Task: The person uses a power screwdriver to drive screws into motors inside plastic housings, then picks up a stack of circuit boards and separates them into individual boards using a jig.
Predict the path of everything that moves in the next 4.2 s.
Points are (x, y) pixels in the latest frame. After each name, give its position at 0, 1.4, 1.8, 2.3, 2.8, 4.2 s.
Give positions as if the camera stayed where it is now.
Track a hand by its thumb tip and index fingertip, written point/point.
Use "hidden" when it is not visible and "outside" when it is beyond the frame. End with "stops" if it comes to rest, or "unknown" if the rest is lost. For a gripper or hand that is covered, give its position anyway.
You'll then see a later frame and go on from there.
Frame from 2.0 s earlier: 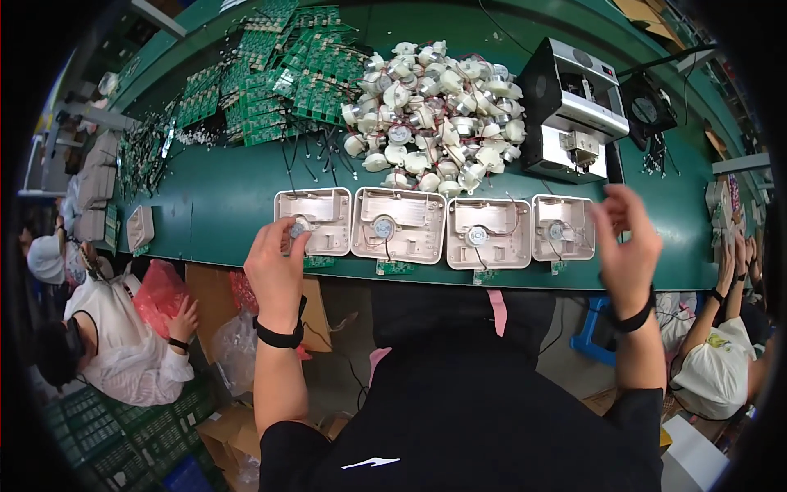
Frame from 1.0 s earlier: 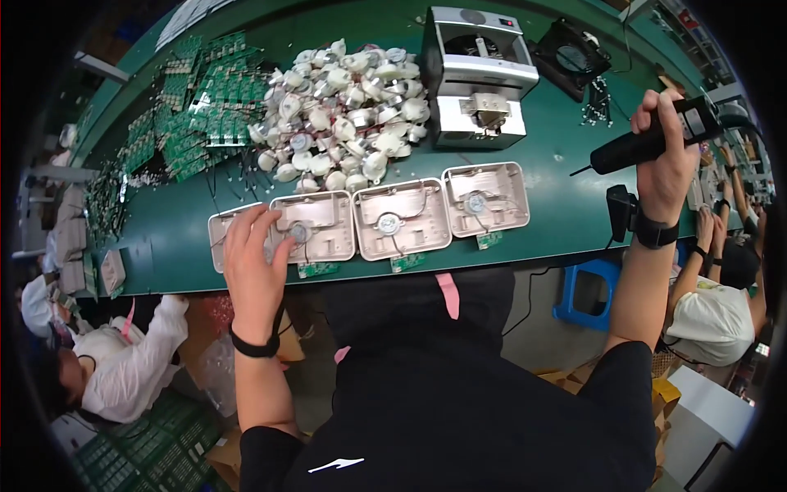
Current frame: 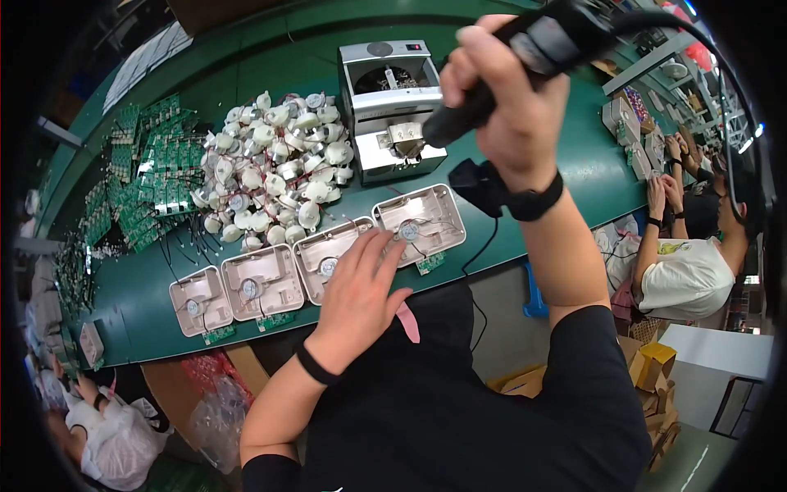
black power screwdriver: (516, 68) (487, 194) (498, 88) (470, 191) (454, 203) (388, 250)
white plastic housing with motor: (419, 224) (413, 223) (423, 225) (402, 228) (398, 227) (443, 218)
left hand: (402, 293)/(401, 248) (404, 263)/(408, 238) (409, 269)/(396, 211) (407, 264)/(384, 201) (407, 262)/(386, 199) (338, 276)/(330, 245)
right hand: (480, 41)/(483, 39) (430, 192)/(446, 177) (453, 73)/(461, 65) (414, 194)/(431, 169) (398, 208)/(414, 184) (339, 266)/(351, 224)

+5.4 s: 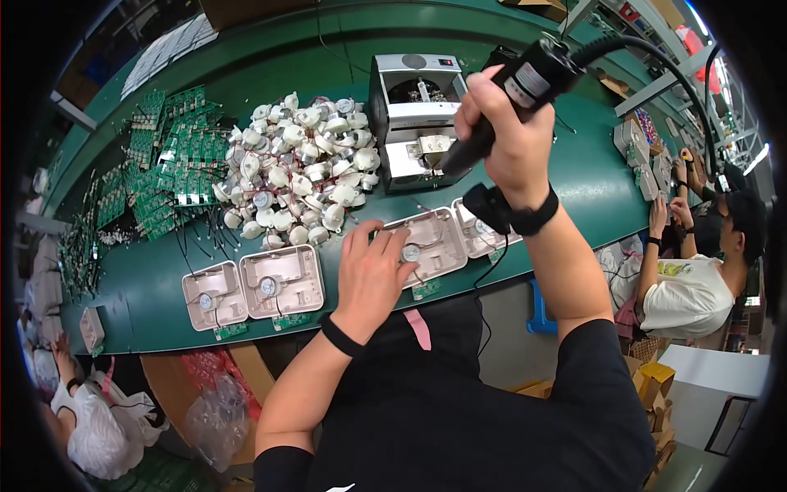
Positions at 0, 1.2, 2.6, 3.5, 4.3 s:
black power screwdriver: (510, 105) (525, 198) (411, 264) (516, 122) (521, 105)
white plastic housing with motor: (282, 282) (282, 282) (349, 265) (354, 264) (356, 265)
left hand: (408, 268)/(402, 235) (344, 267)/(312, 239) (336, 304)/(321, 279) (338, 310)/(335, 278) (346, 308)/(309, 263)
right hand: (473, 89)/(478, 89) (487, 185)/(491, 161) (352, 281)/(366, 237) (476, 97)/(482, 90) (492, 74)/(492, 69)

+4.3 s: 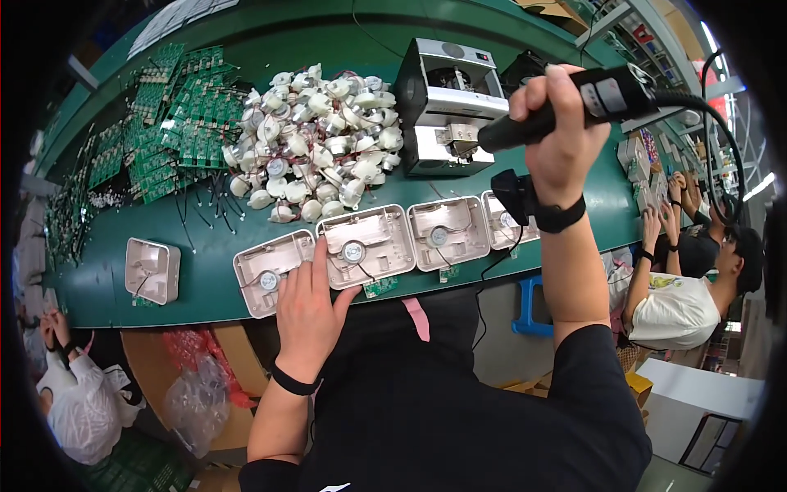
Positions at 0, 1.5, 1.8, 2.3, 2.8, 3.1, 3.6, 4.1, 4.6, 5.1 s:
black power screwdriver: (568, 108) (372, 216) (498, 182) (543, 97) (361, 203) (275, 217) (221, 236) (566, 116) (494, 134) (232, 236)
white plastic housing with motor: (274, 272) (274, 272) (274, 272) (274, 272) (281, 268) (277, 272) (281, 277) (281, 263) (287, 260) (279, 267)
white plastic housing with motor: (366, 246) (345, 259) (364, 252) (372, 241) stops
left hand: (354, 289)/(321, 238) (358, 285)/(327, 241) (352, 294)/(335, 258) (323, 297)/(295, 264) (264, 275)/(234, 247) (268, 270)/(239, 242) (268, 273)/(245, 247) (268, 276)/(232, 245) (281, 274)/(237, 242) (292, 268)/(245, 237)
right hand: (548, 76)/(545, 71) (313, 252)/(322, 220) (421, 193)/(434, 165) (518, 71)/(517, 72) (287, 233)/(296, 196) (228, 259)/(233, 232) (196, 273)/(208, 238) (522, 83)/(521, 82) (454, 106)/(454, 100) (201, 274)/(199, 244)

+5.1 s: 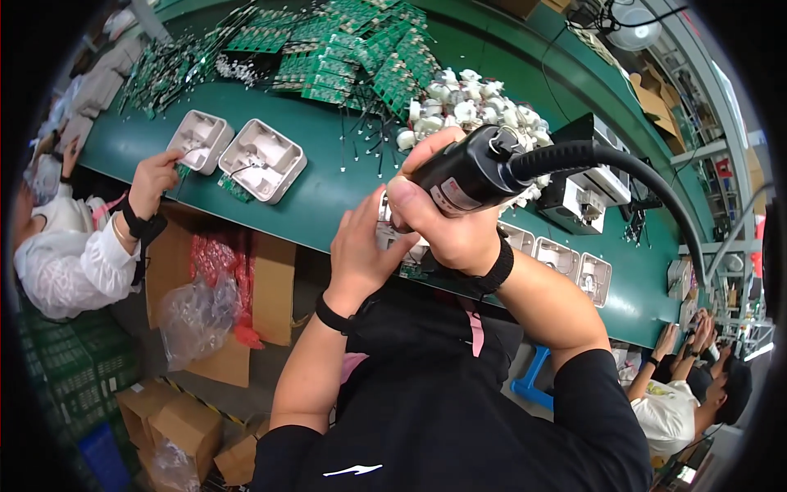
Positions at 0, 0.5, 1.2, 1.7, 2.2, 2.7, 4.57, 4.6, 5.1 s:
black power screwdriver: (457, 178) (444, 183) (305, 214) (283, 231) (292, 219) (276, 216) (521, 239) (525, 238) (628, 252)
white plastic housing with motor: (403, 229) (400, 230) (432, 226) (403, 222) (407, 228) (451, 248) (661, 274) stops
white plastic housing with motor: (512, 242) (512, 242) (512, 242) (499, 248) (497, 257) (556, 261) (678, 284) stops
left hand: (412, 236)/(384, 186) (412, 237)/(385, 187) (350, 289)/(344, 265) (340, 290)/(332, 271) (348, 282)/(341, 262) (337, 270)/(327, 252) (511, 289)/(499, 275) (518, 288)/(505, 274) (568, 319)/(572, 284)
right hand: (391, 191)/(412, 164) (380, 195)/(398, 173) (419, 249)/(451, 236) (441, 245)/(446, 249) (441, 250)/(442, 255) (499, 272)/(507, 285) (673, 274)/(669, 281) (671, 275)/(665, 281) (609, 261)/(600, 263)

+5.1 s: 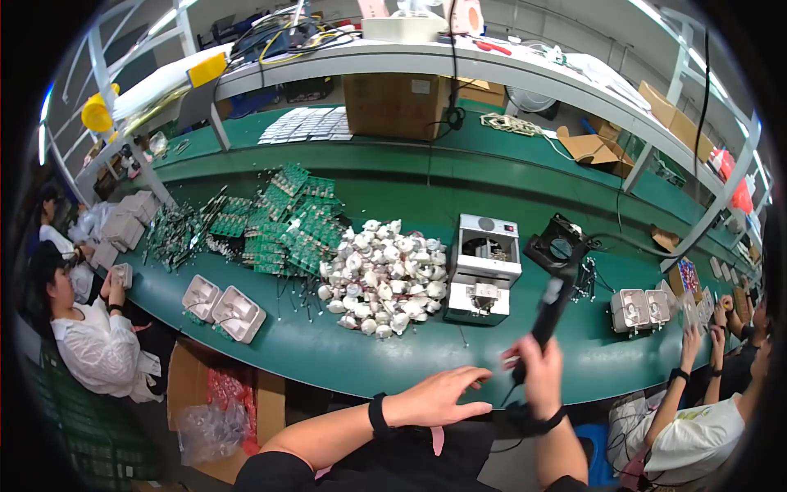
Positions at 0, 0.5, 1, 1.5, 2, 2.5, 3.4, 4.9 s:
black power screwdriver: (547, 317) (535, 297) hidden hidden hidden hidden hidden (517, 302)
black slotted jig: hidden hidden hidden hidden (346, 221) (348, 226) (361, 179) (413, 371)
left hand: (484, 403)/(487, 370) (385, 382)/(386, 368) (328, 330)/(329, 326) (323, 199)/(321, 183) (324, 194)/(314, 183) (316, 190)/(310, 186) (316, 190)/(309, 179) (266, 181)/(265, 173)
right hand: (525, 336)/(521, 340) (526, 293)/(533, 278) (461, 273)/(470, 269) (353, 229)/(361, 224) (336, 235)/(349, 230) (343, 240)/(361, 227) (377, 181)/(393, 191) (444, 360)/(446, 352)

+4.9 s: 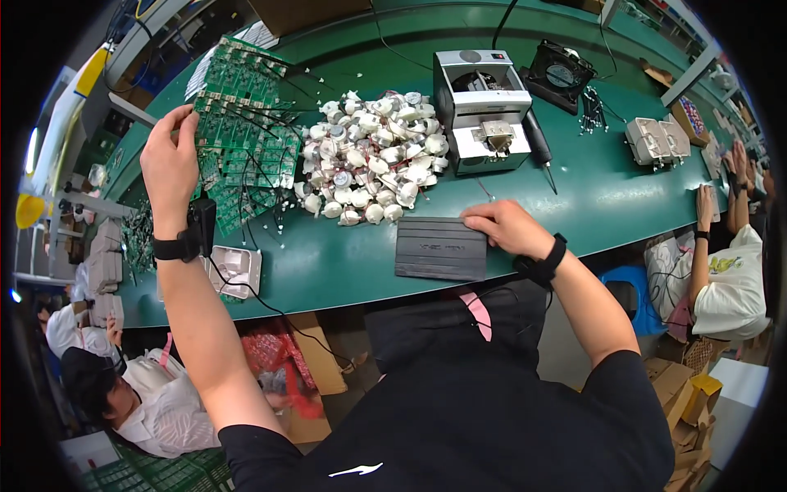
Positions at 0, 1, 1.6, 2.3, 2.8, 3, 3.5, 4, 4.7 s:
black slotted jig: (440, 248) (444, 273) (440, 253) (437, 257) (442, 253) (438, 255) (465, 253) (465, 253) (415, 253)
green circuit board panel with wires: (242, 111) (428, 215) (437, 217) (440, 212) (428, 193) (434, 213) (425, 244) (456, 216) (414, 225)
left hand: (191, 116)/(188, 110) (391, 260)/(387, 248) (414, 265)/(396, 240) (417, 265)/(395, 232) (408, 239)/(394, 225) (402, 243)/(391, 230) (412, 276)/(411, 253) (445, 287)/(442, 270) (425, 296)/(421, 287)
right hand: (471, 225)/(470, 215) (461, 225)/(451, 182) (469, 220)/(462, 211) (467, 212)/(458, 199) (457, 199)/(452, 186) (463, 210)/(455, 200) (475, 227)/(457, 200) (489, 166)/(487, 166) (423, 216)/(422, 204)

